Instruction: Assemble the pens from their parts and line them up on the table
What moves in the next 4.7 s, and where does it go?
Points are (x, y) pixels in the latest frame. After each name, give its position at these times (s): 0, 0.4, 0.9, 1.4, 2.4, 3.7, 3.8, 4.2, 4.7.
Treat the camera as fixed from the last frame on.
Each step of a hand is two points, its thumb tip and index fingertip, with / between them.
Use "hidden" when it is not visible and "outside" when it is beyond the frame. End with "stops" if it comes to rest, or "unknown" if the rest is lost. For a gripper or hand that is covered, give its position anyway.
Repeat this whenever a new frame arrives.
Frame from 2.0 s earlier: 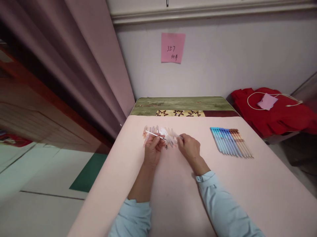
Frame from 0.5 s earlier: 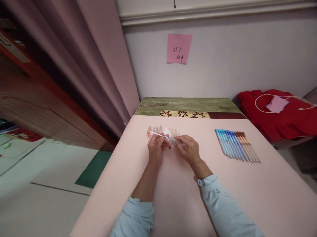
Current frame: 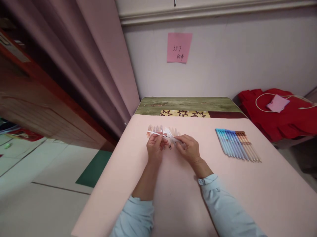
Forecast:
white pen refill: (158, 134) (160, 134) (162, 135) (186, 126) (192, 127) (189, 128) stops
translucent gray pen grip section: (178, 140) (177, 141) (176, 140) (184, 131) (191, 134) stops
left hand: (162, 135)/(161, 134) (164, 136)/(163, 134) (167, 137)/(168, 136) (164, 135)/(167, 134) (151, 134)/(151, 133) (166, 141)/(166, 141) (162, 140)/(164, 139) (164, 143)/(166, 142) (162, 142)/(161, 141)
right hand: (178, 143)/(174, 139) (178, 143)/(174, 139) (176, 142)/(174, 139) (185, 133)/(184, 132) (191, 134)/(191, 132) (189, 134)/(189, 133) stops

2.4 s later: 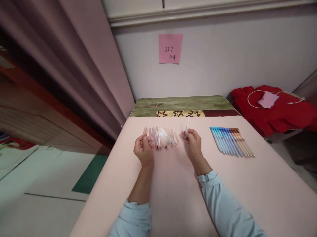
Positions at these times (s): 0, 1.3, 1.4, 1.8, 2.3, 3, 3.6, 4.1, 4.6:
left hand: (145, 137)/(146, 136) (161, 143)/(162, 142) (158, 142)/(159, 141) (160, 145)/(161, 144) (157, 144)/(156, 143) (158, 144)/(158, 147) (144, 140)/(145, 137) (153, 141)/(152, 142) (155, 143)/(154, 146)

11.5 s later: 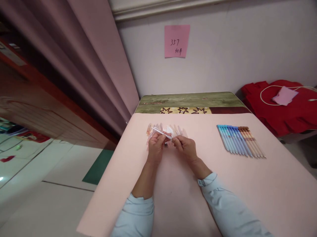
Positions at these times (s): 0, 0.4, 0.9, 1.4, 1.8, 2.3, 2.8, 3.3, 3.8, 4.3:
translucent gray pen grip section: (173, 139) (174, 141) (172, 141) (181, 137) (265, 177) (260, 158) (257, 155) (267, 155) (256, 156) (263, 161)
translucent gray pen barrel: (160, 131) (160, 132) (159, 131) (174, 122) (254, 155) (240, 154) (238, 151) (246, 149) (237, 151) (241, 152)
left hand: (165, 135)/(166, 134) (166, 135)/(166, 134) (165, 134)/(162, 137) (162, 132)/(163, 134) (166, 138)/(166, 142) (180, 179)/(177, 182) (182, 177)/(179, 181) stops
right hand: (174, 138)/(174, 143) (171, 140)/(173, 141) (169, 141)/(172, 140) (183, 139)/(183, 138) (274, 186)/(273, 185) (268, 162)/(262, 159) (268, 159)/(259, 157) (277, 158)/(269, 155) (265, 161)/(261, 159) (278, 169)/(271, 166)

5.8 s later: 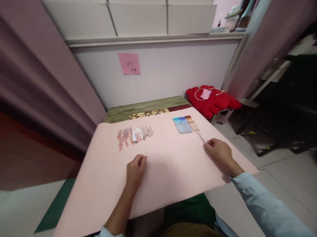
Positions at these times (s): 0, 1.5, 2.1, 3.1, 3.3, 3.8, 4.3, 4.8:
translucent gray pen grip section: (205, 142) (207, 148) stops
white pen refill: hidden hidden (133, 135) (128, 129) stops
translucent pale pen grip section: hidden hidden (148, 135) (146, 138) (144, 140) stops
left hand: (147, 158)/(146, 163) (111, 140)/(113, 138) (132, 140)/(133, 141) (131, 131)/(131, 133) stops
right hand: (207, 144)/(210, 146) (156, 134)/(157, 136) (148, 137)/(149, 135) (146, 139)/(145, 138) (145, 141)/(143, 140) stops

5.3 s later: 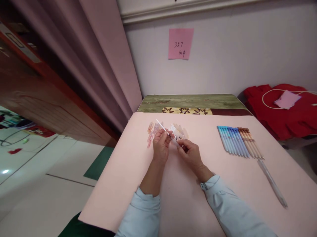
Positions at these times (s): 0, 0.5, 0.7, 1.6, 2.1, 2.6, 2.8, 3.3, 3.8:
white pen refill: (163, 128) (172, 134) (179, 132) (189, 128) (188, 127) (188, 126) (188, 127) (179, 130) (173, 135)
translucent pale pen grip section: (177, 144) (178, 143) (183, 139) (186, 136) (187, 136) (187, 134) (186, 134) (183, 139) (180, 142)
left hand: (167, 132)/(167, 131) (175, 134)/(173, 134) (160, 131)/(158, 128) (150, 135)/(150, 135) (152, 128)/(151, 126) (156, 131)/(154, 128) (156, 129)/(155, 126) (162, 123)/(160, 126) (159, 124)/(158, 126)
right hand: (178, 147)/(176, 145) (178, 145)/(176, 142) (181, 143)/(182, 140) (188, 136)/(184, 133) (187, 135)/(185, 134) (187, 135)/(185, 133) (187, 135)/(184, 134) (183, 138)/(180, 136) (180, 143)/(176, 141)

